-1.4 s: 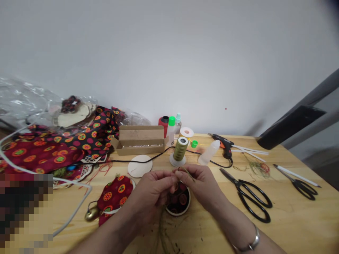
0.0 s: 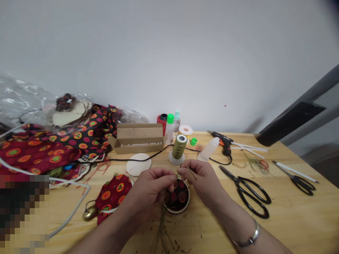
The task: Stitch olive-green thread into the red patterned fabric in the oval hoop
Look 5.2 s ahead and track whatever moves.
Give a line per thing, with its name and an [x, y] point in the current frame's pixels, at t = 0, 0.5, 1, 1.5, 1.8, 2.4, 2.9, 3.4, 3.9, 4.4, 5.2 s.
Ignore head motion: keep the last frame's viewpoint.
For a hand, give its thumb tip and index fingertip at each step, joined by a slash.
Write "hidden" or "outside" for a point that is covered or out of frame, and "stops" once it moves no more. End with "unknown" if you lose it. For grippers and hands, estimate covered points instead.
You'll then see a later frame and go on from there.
left hand: [177, 175]/[176, 182] [178, 173]/[177, 183] [180, 177]/[178, 185] [180, 177]/[179, 183] [179, 178]/[174, 187] [176, 180]/[175, 184] [176, 180]/[173, 185] [178, 179]/[176, 187] [175, 171]/[179, 176] [179, 176]/[183, 176] [174, 176]/[180, 183]
right hand: [178, 168]/[182, 176] [178, 169]/[181, 176] [177, 169]/[181, 177] [177, 170]/[182, 178] [178, 170]/[183, 177] [177, 170]/[182, 178] [177, 174]/[175, 175] [177, 172]/[180, 178] [179, 171]/[182, 178] [179, 172]/[179, 177] [180, 173]/[178, 179]

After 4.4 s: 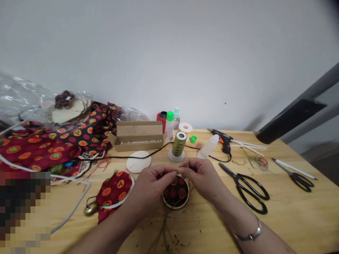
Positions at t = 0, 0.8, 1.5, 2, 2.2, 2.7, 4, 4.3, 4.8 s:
left hand: [179, 173]/[183, 172] [173, 173]/[180, 180] [180, 176]/[182, 177] [180, 177]/[180, 180] [181, 178]/[181, 180] [180, 178]/[181, 180] [180, 177]/[182, 178] [179, 176]/[181, 177] [179, 174]/[182, 175]

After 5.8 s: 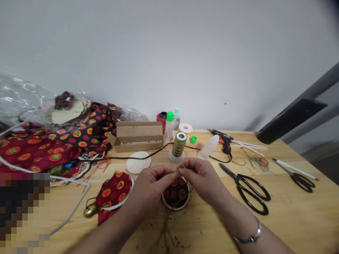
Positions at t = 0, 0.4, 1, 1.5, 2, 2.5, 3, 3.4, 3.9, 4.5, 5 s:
left hand: [181, 174]/[182, 176] [180, 174]/[180, 175] [170, 164]/[175, 155] [178, 171]/[182, 165] [180, 175]/[181, 185] [176, 172]/[181, 171] [179, 174]/[182, 171] [172, 169]/[174, 175] [180, 172]/[185, 170] [179, 173]/[176, 184] [175, 169]/[174, 175]
right hand: [179, 170]/[178, 172] [179, 169]/[179, 172] [177, 172]/[177, 172] [177, 171]/[177, 170] [181, 167]/[183, 170] [183, 164]/[185, 168] [180, 168]/[181, 171] [181, 166]/[183, 170] [178, 172]/[177, 174] [179, 173]/[180, 172] [195, 149]/[191, 154]

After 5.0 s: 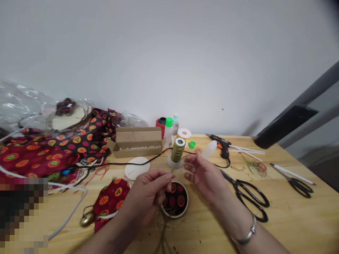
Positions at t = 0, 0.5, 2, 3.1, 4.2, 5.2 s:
olive-green thread strand: [172, 174] [175, 176] [177, 177] [178, 178] [177, 177] [176, 176]
left hand: [174, 175]/[173, 182] [175, 177]/[176, 185] [176, 178]/[181, 184] [177, 181]/[179, 181] [176, 181]/[178, 182] [174, 179]/[175, 182]
right hand: [194, 155]/[190, 160] [176, 173]/[177, 177] [178, 173]/[180, 176] [179, 172]/[178, 173] [177, 171]/[179, 175] [177, 171]/[180, 176]

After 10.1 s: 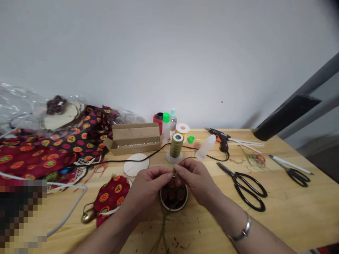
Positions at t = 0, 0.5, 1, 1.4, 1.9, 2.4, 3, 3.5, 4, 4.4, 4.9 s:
olive-green thread strand: [174, 172] [177, 175] [172, 170] [167, 170] [169, 170] [169, 170] [170, 170] [169, 171] [173, 172] [175, 175] [172, 170]
left hand: [174, 173]/[178, 175] [177, 177]/[177, 183] [171, 170]/[171, 174] [166, 165]/[165, 170] [167, 166]/[167, 171] [169, 167]/[169, 171] [169, 168]/[168, 170] [167, 167]/[166, 170] [174, 174]/[174, 178] [176, 179]/[175, 184] [171, 171]/[170, 175]
right hand: [174, 165]/[176, 171] [175, 165]/[178, 170] [180, 162]/[176, 164] [170, 176]/[175, 179] [170, 174]/[172, 174] [173, 173]/[171, 176] [175, 172]/[176, 180] [181, 165]/[180, 179] [173, 169]/[174, 168] [175, 170]/[178, 174] [178, 161]/[175, 167]

